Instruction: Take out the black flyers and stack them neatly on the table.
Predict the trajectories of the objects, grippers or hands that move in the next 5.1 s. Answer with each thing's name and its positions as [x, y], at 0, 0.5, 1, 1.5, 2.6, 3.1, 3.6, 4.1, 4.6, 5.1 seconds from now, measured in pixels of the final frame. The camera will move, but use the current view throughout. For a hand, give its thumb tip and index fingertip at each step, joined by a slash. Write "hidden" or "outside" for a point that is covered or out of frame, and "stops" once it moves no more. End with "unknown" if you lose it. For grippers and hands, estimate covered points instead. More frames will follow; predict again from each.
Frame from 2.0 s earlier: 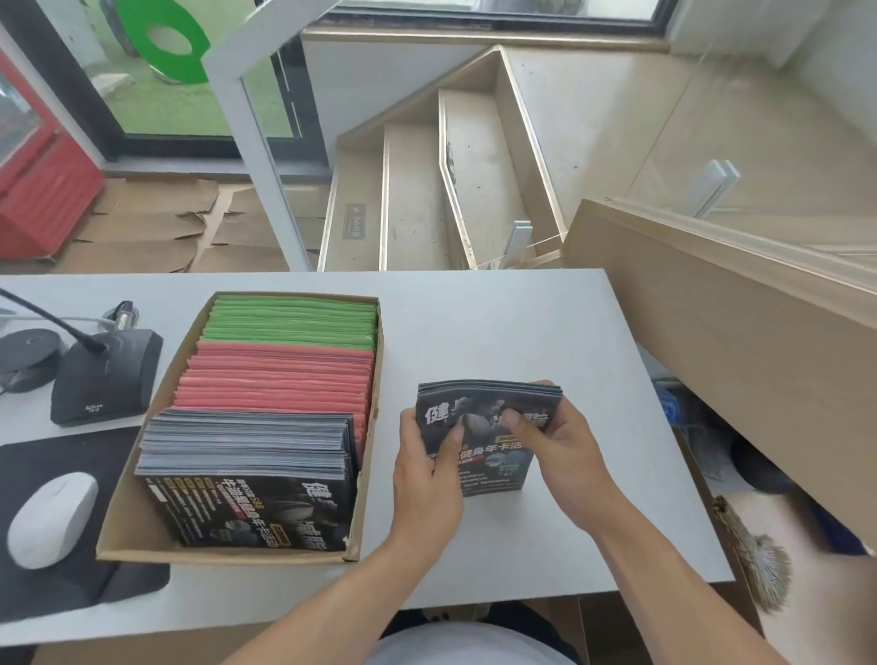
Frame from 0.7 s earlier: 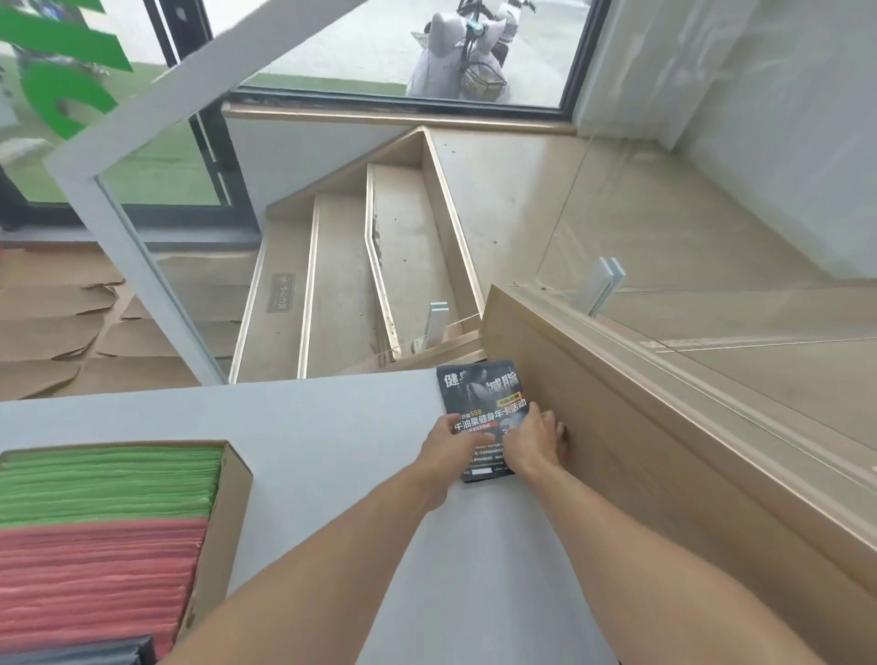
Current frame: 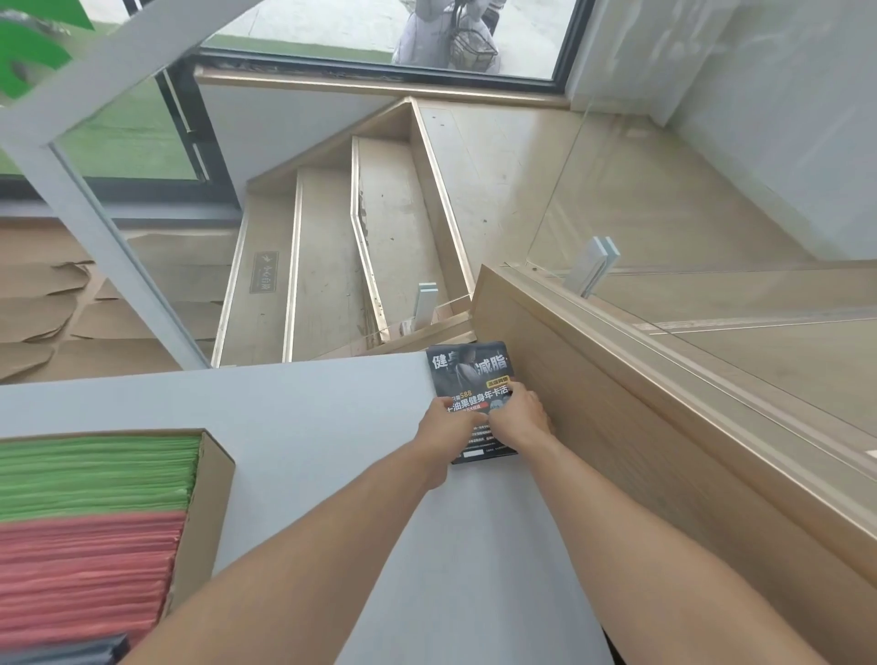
bunch of black flyers: outside outside outside outside outside outside outside outside outside [247, 617]
left hand: [478, 418]/[454, 403] [491, 418]/[460, 387] [470, 420]/[452, 400] [331, 451]/[311, 410] outside outside outside outside outside [213, 622]/[199, 577]
right hand: [491, 408]/[505, 387] [496, 410]/[507, 391] [497, 408]/[507, 391] [358, 396]/[342, 385] outside outside outside outside outside [322, 561]/[319, 527]

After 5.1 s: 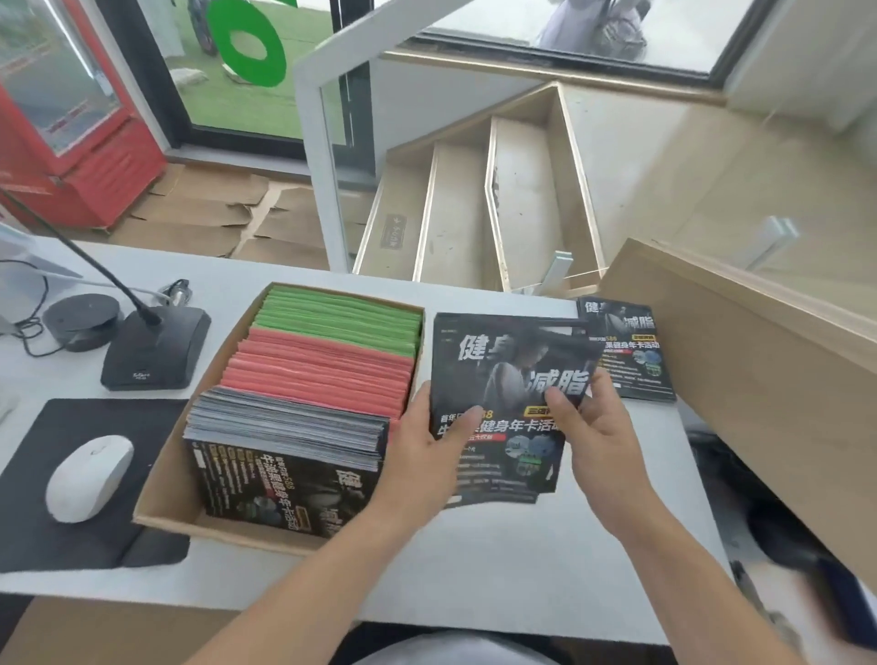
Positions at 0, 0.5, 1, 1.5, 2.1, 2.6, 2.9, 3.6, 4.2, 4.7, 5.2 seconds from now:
bunch of black flyers: [507, 406] [538, 440] [550, 450] [549, 453] [550, 418] [632, 342] [635, 335] [628, 343] stops
left hand: [481, 406]/[478, 372] [515, 444]/[492, 410] [524, 446]/[519, 419] [535, 456]/[510, 424] [543, 409]/[527, 394] [611, 346]/[606, 340] [618, 332]/[610, 325] [625, 339]/[605, 313] [613, 388]/[581, 338] [619, 396]/[569, 332] [624, 384]/[580, 335]
right hand: [551, 392]/[549, 369] [552, 441]/[562, 421] [600, 412]/[588, 432] [597, 414]/[583, 436] [591, 430]/[587, 414] [670, 345]/[677, 335] [666, 339]/[674, 330] [643, 352]/[654, 343] [579, 310]/[591, 297] [595, 295]/[609, 283] [625, 316]/[657, 307]

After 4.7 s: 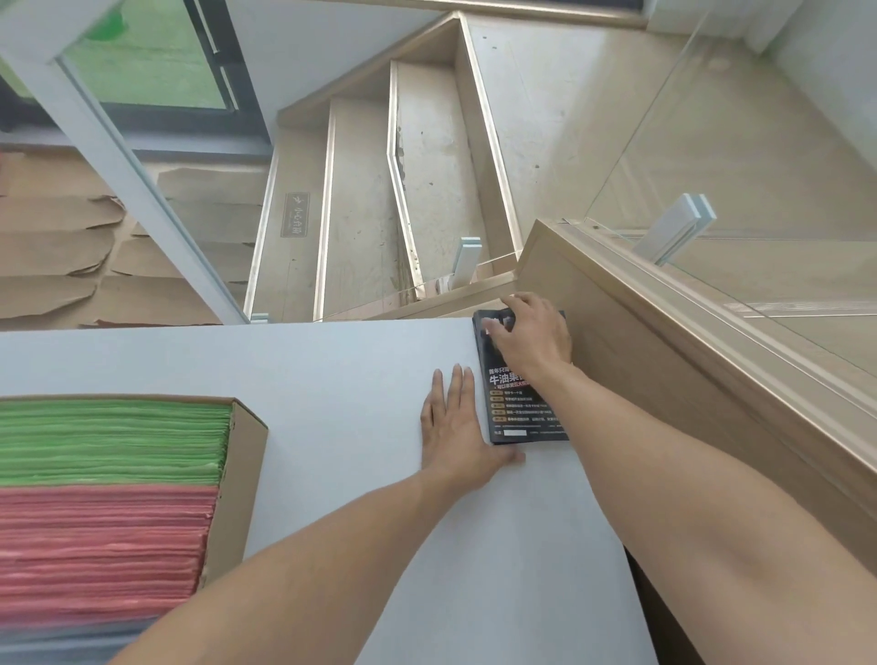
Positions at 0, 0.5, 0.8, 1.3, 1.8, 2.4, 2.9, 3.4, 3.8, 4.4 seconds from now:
left hand: [522, 445]/[461, 366] [526, 431]/[475, 367] [532, 432]/[470, 367] [311, 442]/[316, 399] outside outside outside outside outside outside
right hand: [489, 315]/[506, 293] [529, 333]/[566, 313] [535, 334]/[559, 310] [365, 415]/[332, 413] outside outside outside outside outside outside

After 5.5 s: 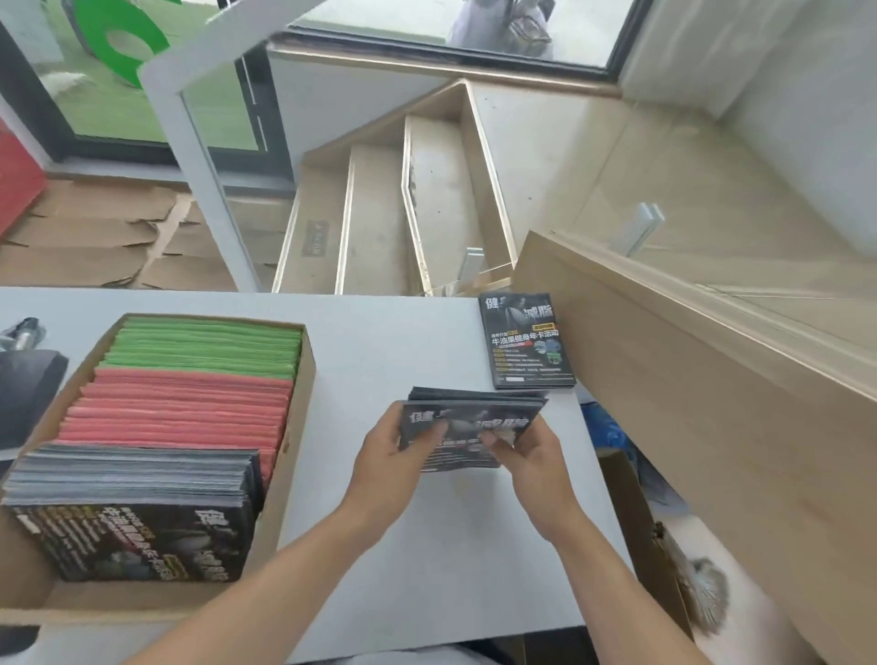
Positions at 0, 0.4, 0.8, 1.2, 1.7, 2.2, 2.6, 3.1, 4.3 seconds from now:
bunch of black flyers: [469, 429] [476, 423] [476, 425] [508, 357] [521, 335] [521, 339] [523, 340] [526, 338] [534, 339]
left hand: [440, 420]/[442, 410] [444, 407]/[446, 399] [446, 418]/[450, 400] [478, 326]/[480, 327] [516, 326]/[499, 308] [505, 382]/[492, 315] [510, 373]/[486, 312] [512, 379]/[487, 315] [127, 480]/[139, 458]
right hand: [489, 433]/[490, 403] [493, 432]/[495, 402] [489, 433]/[488, 408] [530, 348]/[543, 335] [556, 333]/[564, 314] [537, 337]/[559, 307] [530, 309]/[522, 282] [525, 310]/[528, 279] [221, 551]/[204, 501]

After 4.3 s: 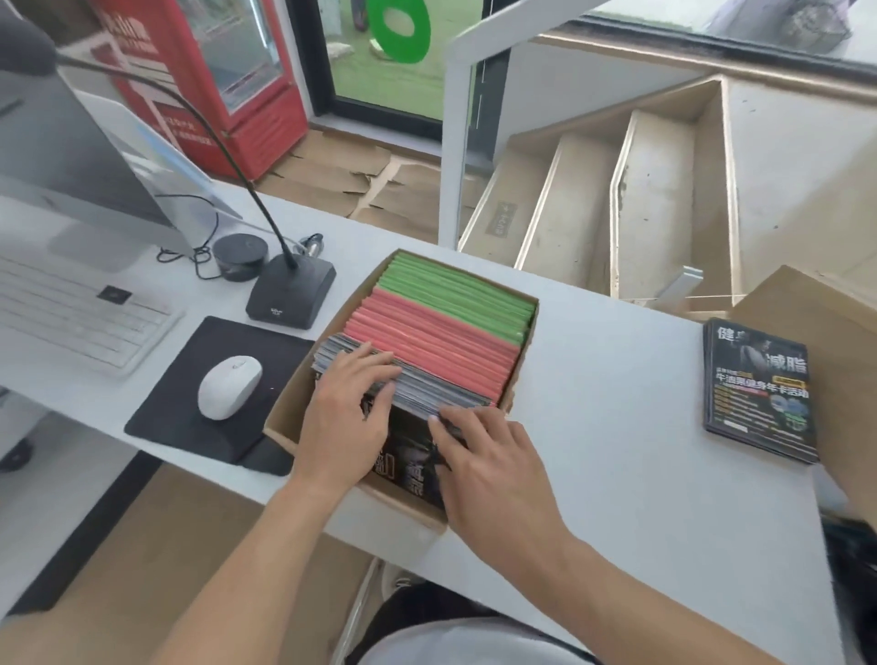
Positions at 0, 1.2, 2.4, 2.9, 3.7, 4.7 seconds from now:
bunch of black flyers: [406, 458] [418, 414] [678, 430] [734, 394] [677, 386] [754, 380]
left hand: [389, 385]/[399, 370] [418, 397]/[391, 408] [633, 427]/[645, 410] [701, 386]/[705, 368] [648, 386]/[659, 361] [740, 386]/[718, 357]
right hand: [445, 473]/[438, 425] [456, 386]/[466, 361] [701, 451]/[701, 437] [767, 406]/[773, 386] [696, 405]/[707, 380] [792, 396]/[797, 391]

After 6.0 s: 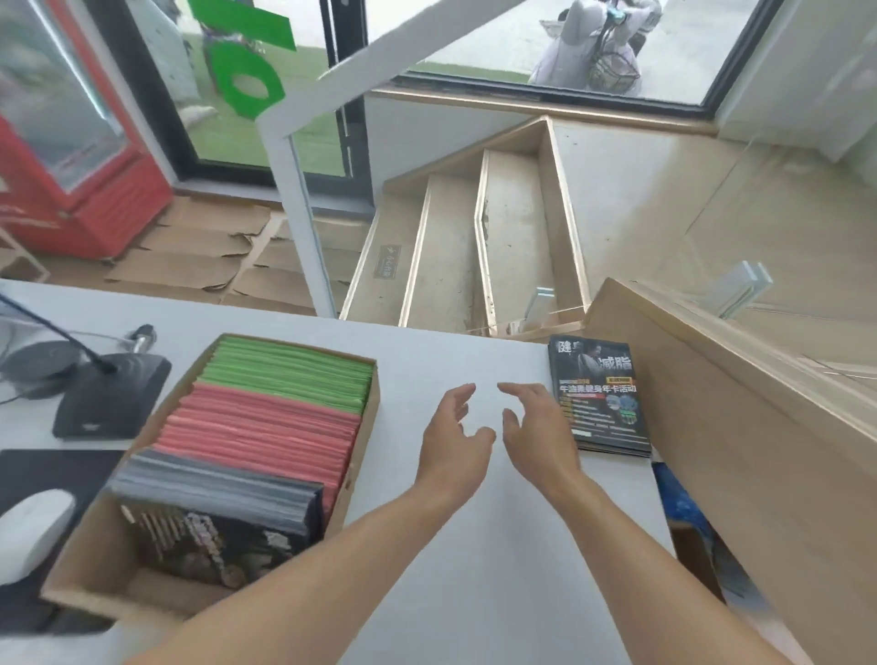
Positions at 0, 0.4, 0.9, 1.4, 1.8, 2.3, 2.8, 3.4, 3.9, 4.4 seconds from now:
bunch of black flyers: [212, 546] [212, 546] [212, 546] [192, 590] [138, 615] [248, 514] [511, 486] [516, 484] [502, 485] [504, 494]
left hand: [486, 430]/[478, 382] [222, 474]/[238, 435] [213, 506]/[226, 473] [198, 541]/[206, 517] [183, 617]/[128, 598] [239, 490]/[259, 502] [484, 483]/[492, 476] [486, 480]/[490, 466] [468, 471]/[463, 460] [471, 441]/[474, 448]
right hand: [509, 410]/[502, 385] [288, 528]/[277, 507] [277, 580]/[275, 518] [274, 596]/[252, 562] [243, 598]/[211, 594] [353, 478]/[373, 408] [542, 496]/[540, 489] [552, 499]/[545, 477] [535, 475]/[550, 456] [556, 454]/[544, 458]

